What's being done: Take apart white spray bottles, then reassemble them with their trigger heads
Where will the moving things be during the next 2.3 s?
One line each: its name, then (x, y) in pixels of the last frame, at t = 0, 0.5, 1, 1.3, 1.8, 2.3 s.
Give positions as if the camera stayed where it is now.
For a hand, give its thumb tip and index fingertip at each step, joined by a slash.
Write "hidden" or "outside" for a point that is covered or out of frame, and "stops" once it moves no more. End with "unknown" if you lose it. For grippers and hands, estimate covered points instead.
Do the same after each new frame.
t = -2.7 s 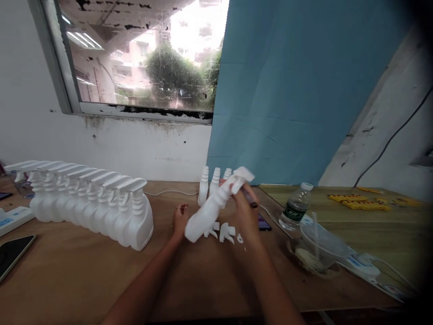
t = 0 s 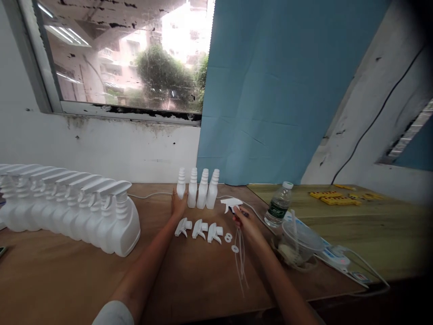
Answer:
white trigger head: (231, 204) (222, 206) (182, 221) (184, 224) (184, 229) (181, 225)
purple-handled screwdriver: (238, 218) (233, 216) (217, 231) (212, 234) (211, 239) (199, 245)
right hand: (234, 207)/(235, 212) (222, 212)/(222, 211) (208, 220)/(200, 218) (202, 224)/(200, 229) (200, 230)/(200, 241) (190, 238)/(181, 229)

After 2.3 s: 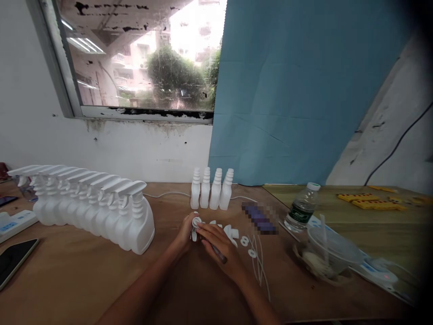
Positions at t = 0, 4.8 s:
white trigger head: (196, 227) (203, 248)
purple-handled screwdriver: (215, 249) (241, 301)
right hand: (206, 240)/(196, 232) (232, 276)/(231, 299)

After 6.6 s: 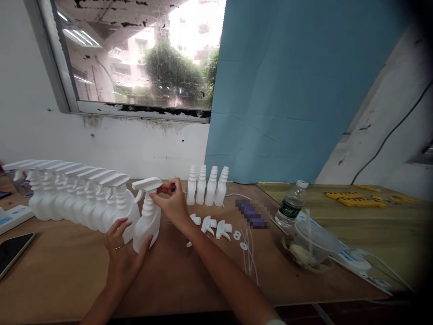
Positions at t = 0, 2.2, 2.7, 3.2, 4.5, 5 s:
white spray bottle body: (147, 227) (183, 317) (187, 276) (184, 256) (182, 188) (182, 188)
white trigger head: (147, 187) outside (311, 299) (403, 260) (240, 212) (199, 222)
purple-handled screwdriver: (172, 188) (249, 264) (293, 275) (343, 286) (250, 238) (241, 223)
thin plastic dip tube: hidden hidden hidden (263, 243) (267, 281) (266, 265)
left hand: (149, 235)/(133, 220) (197, 308)/(210, 285) (183, 309)/(186, 251) (170, 275)/(187, 243) (180, 208)/(178, 203) (201, 222)/(202, 219)
right hand: (150, 195)/(168, 189) (262, 287)/(226, 223) unknown

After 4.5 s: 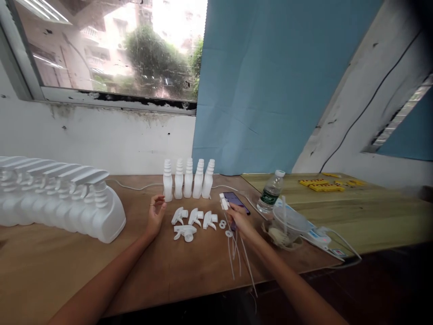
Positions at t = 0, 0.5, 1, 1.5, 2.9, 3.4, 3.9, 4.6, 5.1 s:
white trigger head: (225, 202) (186, 214) (171, 220) (172, 222) (172, 228) (174, 231) (176, 226) stops
purple-handled screwdriver: (233, 226) (226, 212) (220, 202) (218, 232) (196, 236) (205, 231) (198, 241) (204, 231) (211, 230)
thin plastic dip tube: (248, 264) (247, 249) (249, 246) (251, 242) stops
left hand: (166, 202)/(164, 197) (187, 214)/(189, 212) (172, 207)/(175, 218) (176, 210)/(176, 219) (175, 212)/(171, 221) (181, 216)/(177, 223) (179, 212)/(176, 220) (179, 218)/(177, 224) (181, 217)/(179, 224)
right hand: (221, 206)/(223, 210) (208, 215)/(203, 208) (222, 202)/(221, 194) (194, 219)/(195, 218) (188, 232)/(185, 236) (192, 226)/(192, 234) (191, 235)/(187, 238) (192, 226)/(193, 233) (197, 224)/(199, 231)

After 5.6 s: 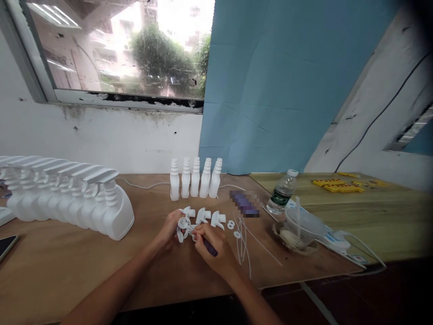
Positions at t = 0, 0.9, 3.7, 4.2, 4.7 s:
white spray bottle body: (118, 214) (118, 214) (198, 209) (180, 260) hidden
white trigger head: (183, 226) (181, 230) hidden (173, 217) (173, 217)
white trigger head: (104, 176) (104, 176) (233, 185) (270, 260) (408, 203)
purple-handled screwdriver: (207, 245) (220, 233) (239, 200) (288, 188) (362, 171)
left hand: (186, 212)/(184, 220) (189, 213)/(185, 220) (191, 225)/(194, 204) unknown
right hand: (199, 237)/(196, 241) (207, 227)/(209, 235) (224, 190)/(221, 190) (246, 272)/(230, 249) (409, 200)/(415, 206)

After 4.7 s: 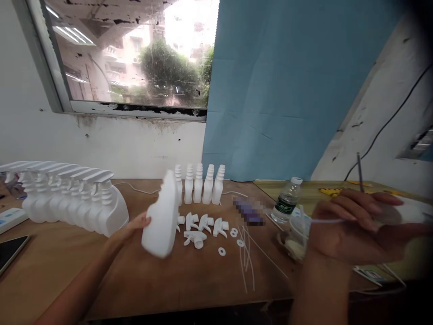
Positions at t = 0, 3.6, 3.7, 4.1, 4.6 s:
white trigger head: (406, 213) (192, 252) (191, 253) (192, 249) (185, 234)
purple-handled screwdriver: (361, 181) hidden (121, 245) (201, 226) (232, 250)
thin plastic dip tube: (329, 221) (258, 265) stops
right hand: (410, 211)/(413, 217) (199, 257)/(193, 256) (196, 256)/(192, 257) (212, 242)/(204, 236) (219, 240)/(212, 237)

